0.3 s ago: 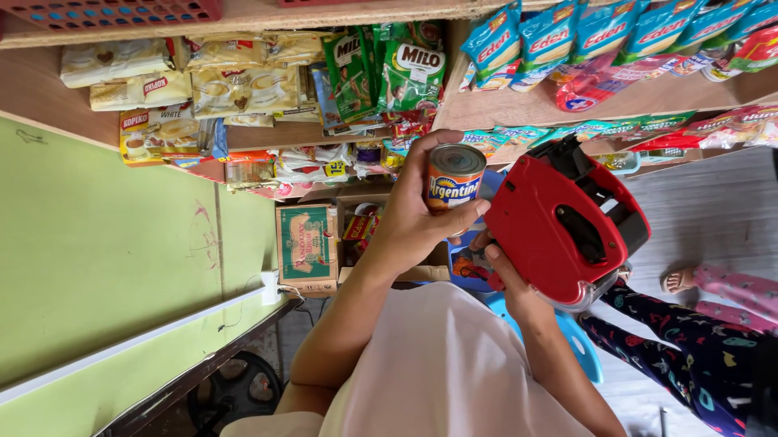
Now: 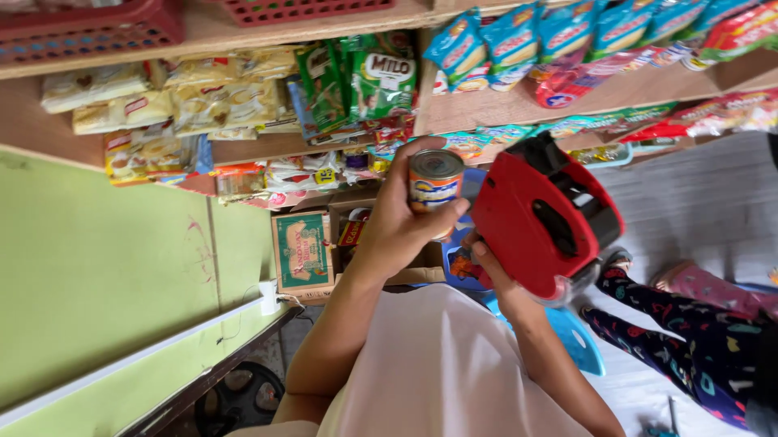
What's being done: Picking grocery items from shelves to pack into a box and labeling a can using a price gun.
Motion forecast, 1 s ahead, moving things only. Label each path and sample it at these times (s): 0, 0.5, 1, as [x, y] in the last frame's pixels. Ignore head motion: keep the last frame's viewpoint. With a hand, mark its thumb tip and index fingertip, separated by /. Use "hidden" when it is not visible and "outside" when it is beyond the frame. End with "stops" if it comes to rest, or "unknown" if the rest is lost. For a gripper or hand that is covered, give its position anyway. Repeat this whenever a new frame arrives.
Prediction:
Argentina canned meat tin: [435, 185] [440, 230] [443, 218]
red price label gun: [545, 218] [517, 200] [488, 180]
left hand: [464, 208]/[444, 150] [473, 244]/[458, 222] [477, 251]/[450, 135]
right hand: [473, 244]/[478, 228] [467, 243]/[473, 228] [454, 243]/[459, 213]

